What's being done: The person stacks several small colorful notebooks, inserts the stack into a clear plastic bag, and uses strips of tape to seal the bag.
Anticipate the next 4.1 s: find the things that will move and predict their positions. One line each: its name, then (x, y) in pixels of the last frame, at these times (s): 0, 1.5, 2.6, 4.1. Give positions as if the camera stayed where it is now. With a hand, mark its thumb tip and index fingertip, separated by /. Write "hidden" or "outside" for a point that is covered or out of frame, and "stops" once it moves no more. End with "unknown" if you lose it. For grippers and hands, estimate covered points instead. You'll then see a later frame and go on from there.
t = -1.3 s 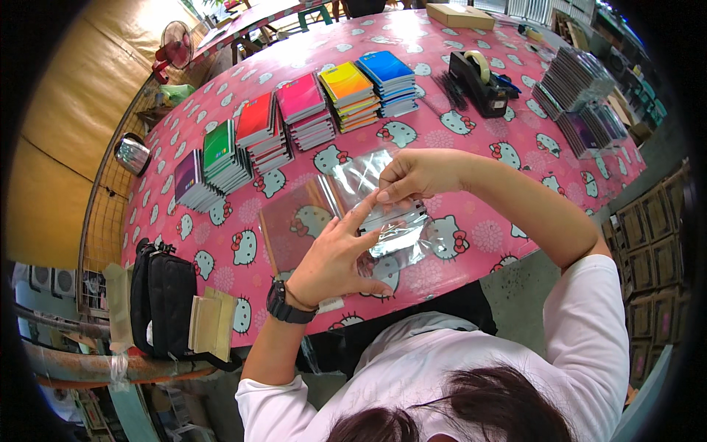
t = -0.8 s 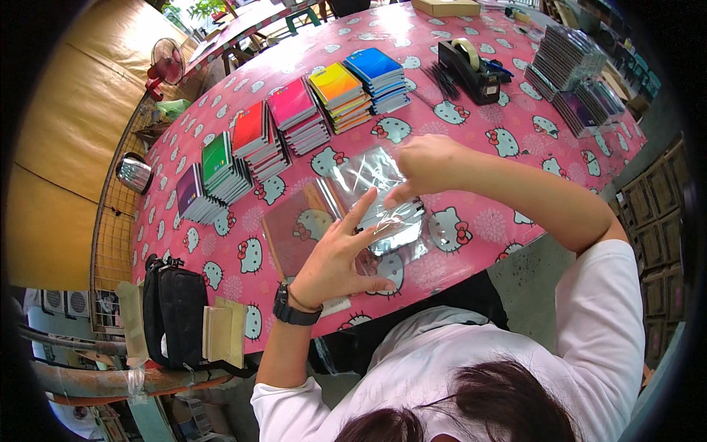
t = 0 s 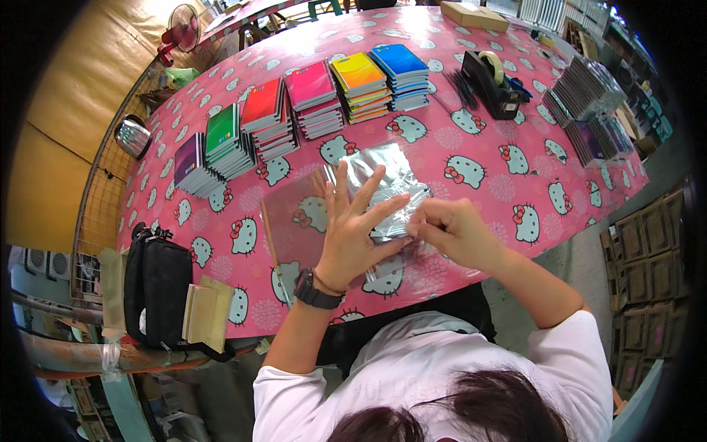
left hand: (397, 241)/(407, 199) (385, 205)/(366, 173) (418, 264)/(403, 223) (400, 219)/(386, 148)
right hand: (414, 230)/(418, 230) (395, 209)/(404, 197) (511, 106)/(509, 114) (439, 197)/(445, 172)

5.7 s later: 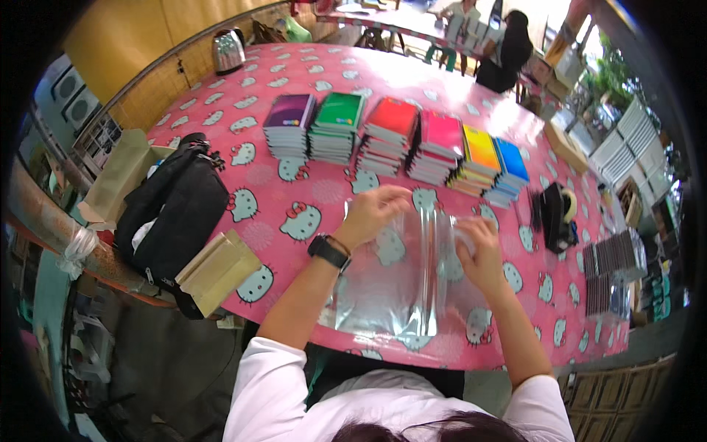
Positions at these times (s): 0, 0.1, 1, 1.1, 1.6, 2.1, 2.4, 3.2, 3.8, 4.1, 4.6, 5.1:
stack of assorted spiral notebooks: hidden hidden (316, 182) (333, 180) (329, 179) (361, 200) (358, 201) (364, 206) stops
green spiral notebook: (339, 110) (339, 110) (339, 110) (336, 103) (332, 150) (366, 199) (366, 200) hidden hidden hidden hidden hidden
red spiral notebook: (392, 118) (392, 118) (392, 118) (392, 118) (392, 118) (395, 108) (376, 102) (369, 203) hidden hidden hidden hidden
pink spiral notebook: (442, 133) (442, 133) (442, 133) (442, 133) (442, 133) (442, 133) (442, 133) (432, 110) (363, 199) stops
left hand: (407, 224)/(406, 205) (387, 187)/(386, 181) (310, 178)/(310, 168) (329, 176)/(332, 171) (308, 150)/(319, 146) (354, 190)/(357, 182) (338, 177)/(341, 183) (362, 188)/(347, 188) (357, 190)/(350, 186) (356, 190)/(348, 187) (355, 185)/(352, 180) (358, 187)/(354, 182)
right hand: (450, 253)/(451, 233) (450, 214)/(448, 200) (297, 143)/(301, 140) (307, 123)/(313, 108) (358, 148)/(367, 132) (371, 126)/(372, 111) (370, 105)/(376, 98) (439, 129)/(442, 124) (425, 166)/(431, 156) (466, 164)/(473, 150) (469, 161)/(472, 145) (467, 162)/(469, 142)

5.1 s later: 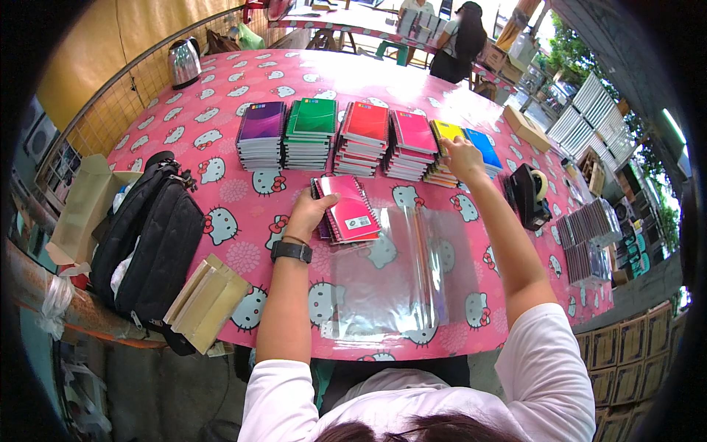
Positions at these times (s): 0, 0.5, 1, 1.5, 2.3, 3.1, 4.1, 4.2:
stack of assorted spiral notebooks: (347, 210) (368, 194) (294, 185) (304, 180) (307, 186) (302, 196) (350, 213) (348, 220)
green spiral notebook: (313, 116) (313, 116) (313, 116) (317, 115) (326, 82) hidden hidden hidden
purple spiral notebook: (262, 120) (262, 120) (262, 120) (262, 120) (262, 120) (262, 120) (371, 125) (380, 135)
left hand: (338, 195)/(332, 190) (358, 215)/(348, 189) (287, 193)/(281, 174) (291, 184)/(287, 170) (307, 208)/(292, 178) (304, 216)/(288, 187) (329, 210)/(333, 194) (324, 218)/(334, 204)
right hand: (443, 161)/(443, 141) (370, 134)/(371, 126) (261, 154)/(258, 122) (328, 138)/(322, 120) (341, 87)/(344, 74) (278, 138)/(271, 121) (416, 135)/(408, 135) (427, 144)/(420, 145)

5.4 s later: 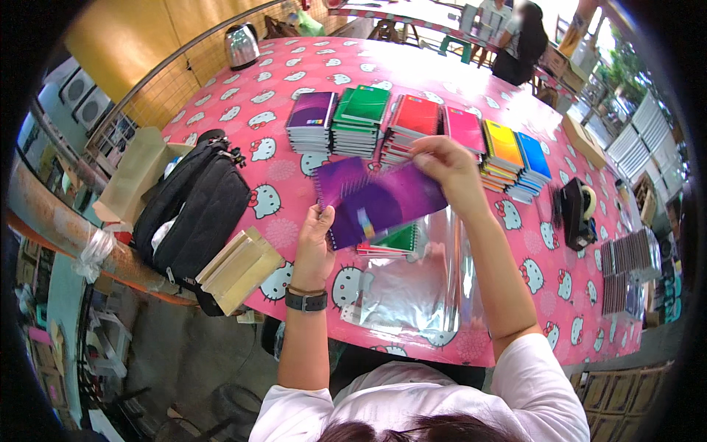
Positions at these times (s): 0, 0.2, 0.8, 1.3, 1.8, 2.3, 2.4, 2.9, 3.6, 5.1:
stack of assorted spiral notebooks: (390, 242) (390, 242) (390, 242) (390, 242) (390, 242) (390, 242) (390, 242) (378, 221) (438, 241) (467, 236)
purple spiral notebook: (387, 204) (354, 180) (311, 187) (297, 188) (333, 194) (363, 203) (370, 218) (374, 218) (433, 260) hidden
green spiral notebook: (367, 104) (367, 104) (360, 104) (348, 93) (384, 201) (402, 222) (399, 216) (389, 190) hidden hidden
left hand: (330, 208)/(334, 200) (330, 195)/(333, 190) (295, 196)/(292, 193) (281, 199)/(280, 197) (312, 197)/(312, 182) (349, 199)/(354, 178) (363, 209)/(375, 192) (379, 197)/(369, 170) (426, 263)/(419, 208) (452, 256)/(453, 218)
right hand: (417, 159)/(413, 147) (398, 174)/(399, 165) (378, 129)/(366, 114) (388, 82)/(380, 75) (383, 186)/(375, 168) (426, 150)/(420, 142) (439, 157)/(428, 155) (401, 204)/(399, 209) (434, 262)/(454, 217) (507, 180)/(510, 169)

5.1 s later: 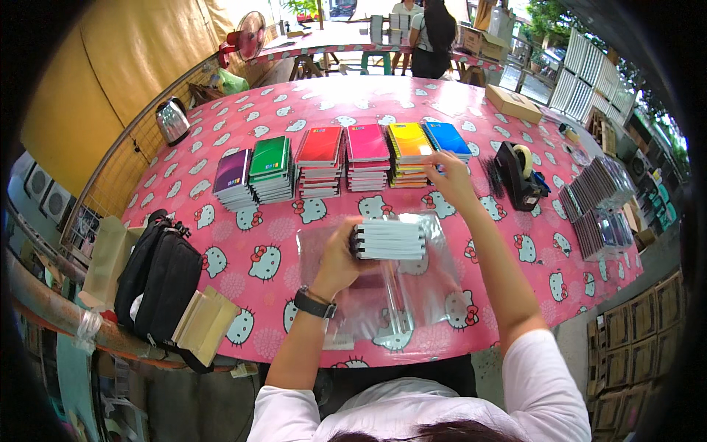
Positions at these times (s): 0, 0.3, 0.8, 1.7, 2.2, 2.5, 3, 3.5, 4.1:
stack of assorted spiral notebooks: (389, 240) (398, 267) (393, 250) (392, 252) (396, 250) (408, 249) (406, 260) (424, 285) (380, 255)
pink spiral notebook: hidden (400, 250) (391, 236) hidden hidden hidden hidden hidden hidden
yellow spiral notebook: (410, 140) (405, 137) (421, 128) (390, 238) (390, 235) (403, 235) (403, 251) (420, 282) hidden
blue spiral notebook: (447, 138) (447, 138) (447, 138) (447, 138) (444, 138) (462, 127) (419, 212) (420, 260) hidden
left hand: (383, 262)/(370, 227) (389, 272)/(385, 245) (380, 257)/(374, 235) (383, 259)/(373, 241) (383, 256)/(369, 240) (388, 255)/(380, 240) (386, 261)/(382, 247) (411, 284)/(403, 262) (391, 282)/(359, 234)
right hand: (423, 172)/(424, 161) (400, 157)/(405, 143) (433, 128)/(427, 116) (423, 228)/(419, 215) (457, 158)/(452, 146) (473, 139)/(472, 130) (451, 207)/(452, 185) (403, 228)/(399, 222) (386, 277)/(391, 225)

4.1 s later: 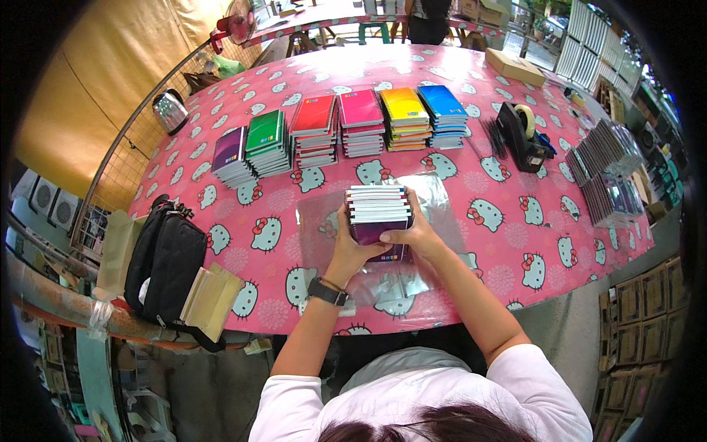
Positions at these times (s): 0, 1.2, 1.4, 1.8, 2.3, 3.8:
stack of assorted spiral notebooks: (378, 219) (499, 244) (508, 241) (420, 217) (392, 235) (387, 225)
blue spiral notebook: hidden (516, 247) (526, 244) (425, 236) (394, 248) (392, 216)
left hand: (391, 246)/(356, 199) (406, 267)/(402, 232) (400, 270)/(395, 233) (405, 247)/(383, 182) (397, 258)/(373, 217) (384, 269)/(358, 230)
right hand: (383, 240)/(387, 188) (518, 245)/(499, 233) (527, 243)/(506, 230) (423, 249)/(436, 198) (403, 261)/(408, 213) (441, 226)/(447, 219)

